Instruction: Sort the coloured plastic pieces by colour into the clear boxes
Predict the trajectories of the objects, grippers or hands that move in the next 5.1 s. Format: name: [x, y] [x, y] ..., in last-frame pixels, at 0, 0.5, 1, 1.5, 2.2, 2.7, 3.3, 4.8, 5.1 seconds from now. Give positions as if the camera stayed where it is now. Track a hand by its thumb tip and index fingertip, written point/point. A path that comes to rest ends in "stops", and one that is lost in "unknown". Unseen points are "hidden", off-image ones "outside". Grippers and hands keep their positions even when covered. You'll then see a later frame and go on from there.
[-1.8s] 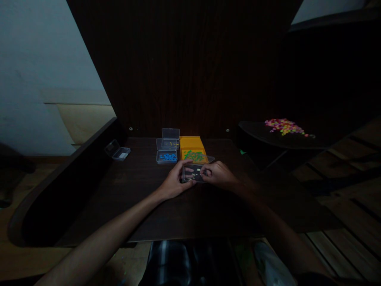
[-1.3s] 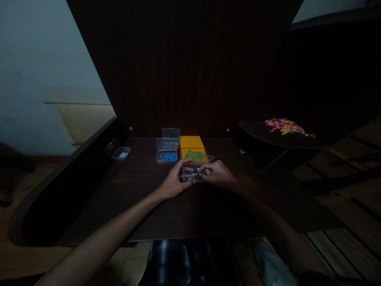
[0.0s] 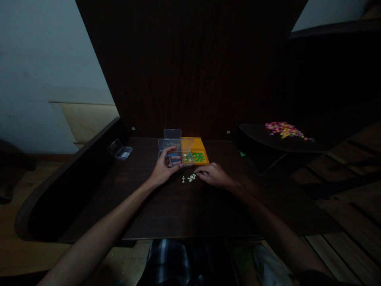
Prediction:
clear plastic box with hinged lid: [180, 159] [180, 159] [181, 159] [186, 164] [193, 169] [181, 160] stops
small pale yellow plastic piece: [195, 175] [196, 175] [198, 174] [195, 165] [196, 167] hidden hidden hidden hidden
left hand: [184, 166]/[177, 150] [183, 166]/[177, 150] [184, 167]/[177, 151] [189, 173]/[183, 155] [194, 178]/[190, 159] [184, 168]/[179, 152] stops
right hand: [199, 175]/[194, 174] [200, 176]/[195, 174] [199, 174]/[198, 175] [196, 167]/[195, 166] [198, 169]/[196, 169] [199, 179]/[196, 180] [199, 179]/[195, 179] [201, 178]/[194, 178] [202, 177]/[196, 175]

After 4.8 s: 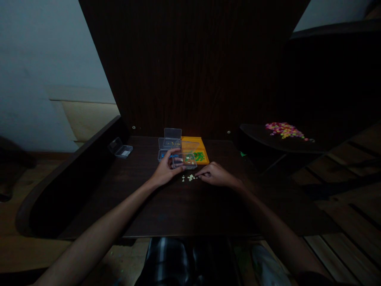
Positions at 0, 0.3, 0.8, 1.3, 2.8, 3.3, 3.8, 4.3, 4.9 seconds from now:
clear plastic box with hinged lid: [183, 160] [183, 160] [184, 161] [183, 161] [194, 169] [195, 172] [189, 165] [184, 161] [183, 161]
small pale yellow plastic piece: [196, 177] [196, 177] [196, 177] [197, 176] [195, 167] [194, 170] hidden hidden hidden
left hand: [186, 168]/[181, 152] [186, 168]/[180, 152] [186, 168]/[180, 152] [186, 168]/[180, 152] [194, 178]/[190, 159] [197, 181]/[194, 162] [191, 173]/[186, 156] [186, 168]/[181, 152] [186, 168]/[180, 152]
right hand: [201, 177]/[194, 177] [202, 176]/[196, 175] [201, 176]/[196, 174] [198, 178]/[196, 178] [196, 169]/[195, 169] [196, 172]/[195, 171] [202, 167]/[201, 169] [196, 177]/[191, 175] [198, 176]/[194, 175]

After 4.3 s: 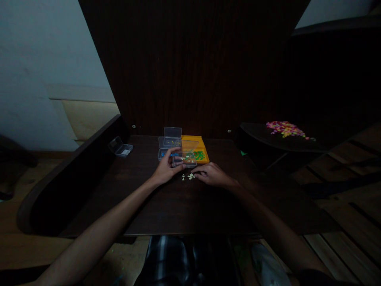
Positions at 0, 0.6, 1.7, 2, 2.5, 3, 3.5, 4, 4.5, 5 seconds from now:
right hand: [196, 176]/[191, 174] [198, 175]/[194, 174] [196, 176]/[195, 176] [201, 171]/[200, 171] stops

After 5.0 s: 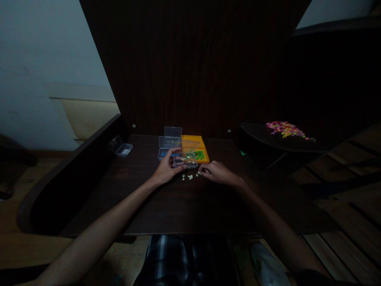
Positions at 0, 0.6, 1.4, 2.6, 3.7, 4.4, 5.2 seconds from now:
clear plastic box with hinged lid: [184, 160] [185, 160] [194, 169] [183, 159] [192, 166] [178, 154] [175, 153]
small pale yellow plastic piece: [196, 176] [196, 176] hidden [197, 174] [201, 163] hidden hidden
left hand: [187, 167]/[181, 151] [187, 168]/[182, 152] [197, 178]/[193, 160] [186, 166]/[180, 151] [194, 174]/[190, 157] [181, 160]/[174, 145] [177, 158]/[170, 146]
right hand: [201, 173]/[199, 173] [204, 172]/[203, 171] [203, 172]/[200, 169] [199, 175]/[198, 175] [200, 164]/[200, 166] [194, 176]/[190, 174] [191, 174]/[190, 175]

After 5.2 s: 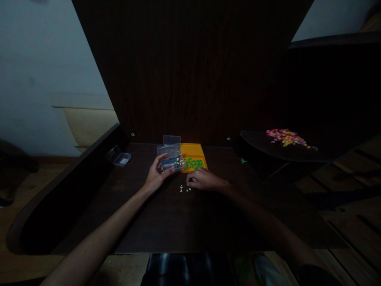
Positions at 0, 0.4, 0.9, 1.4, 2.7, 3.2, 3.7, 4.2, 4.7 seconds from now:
small pale yellow plastic piece: hidden hidden hidden hidden [190, 189] [190, 189] [190, 189] [189, 188] [189, 172]
right hand: [189, 185]/[188, 185] [187, 186]/[185, 185] [185, 189]/[180, 187] [190, 181]/[189, 182] [198, 186]/[197, 185] [197, 185]/[197, 186] [193, 188]/[190, 187] [192, 190]/[190, 190] [190, 173]/[190, 175]

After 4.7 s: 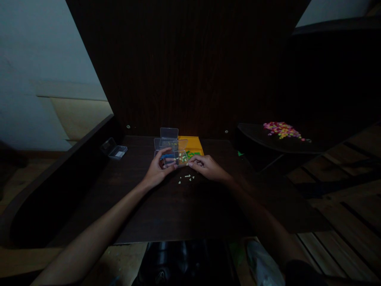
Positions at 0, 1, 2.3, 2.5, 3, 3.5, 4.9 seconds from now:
small pale yellow plastic piece: [190, 180] [190, 180] [190, 180] [190, 180] [190, 180] [190, 180] [174, 160]
right hand: [188, 165]/[188, 167] [175, 164]/[174, 164] [194, 177]/[192, 176] [194, 176]/[193, 176] [193, 177]/[189, 176] [192, 178]/[191, 177] [176, 160]/[176, 160]

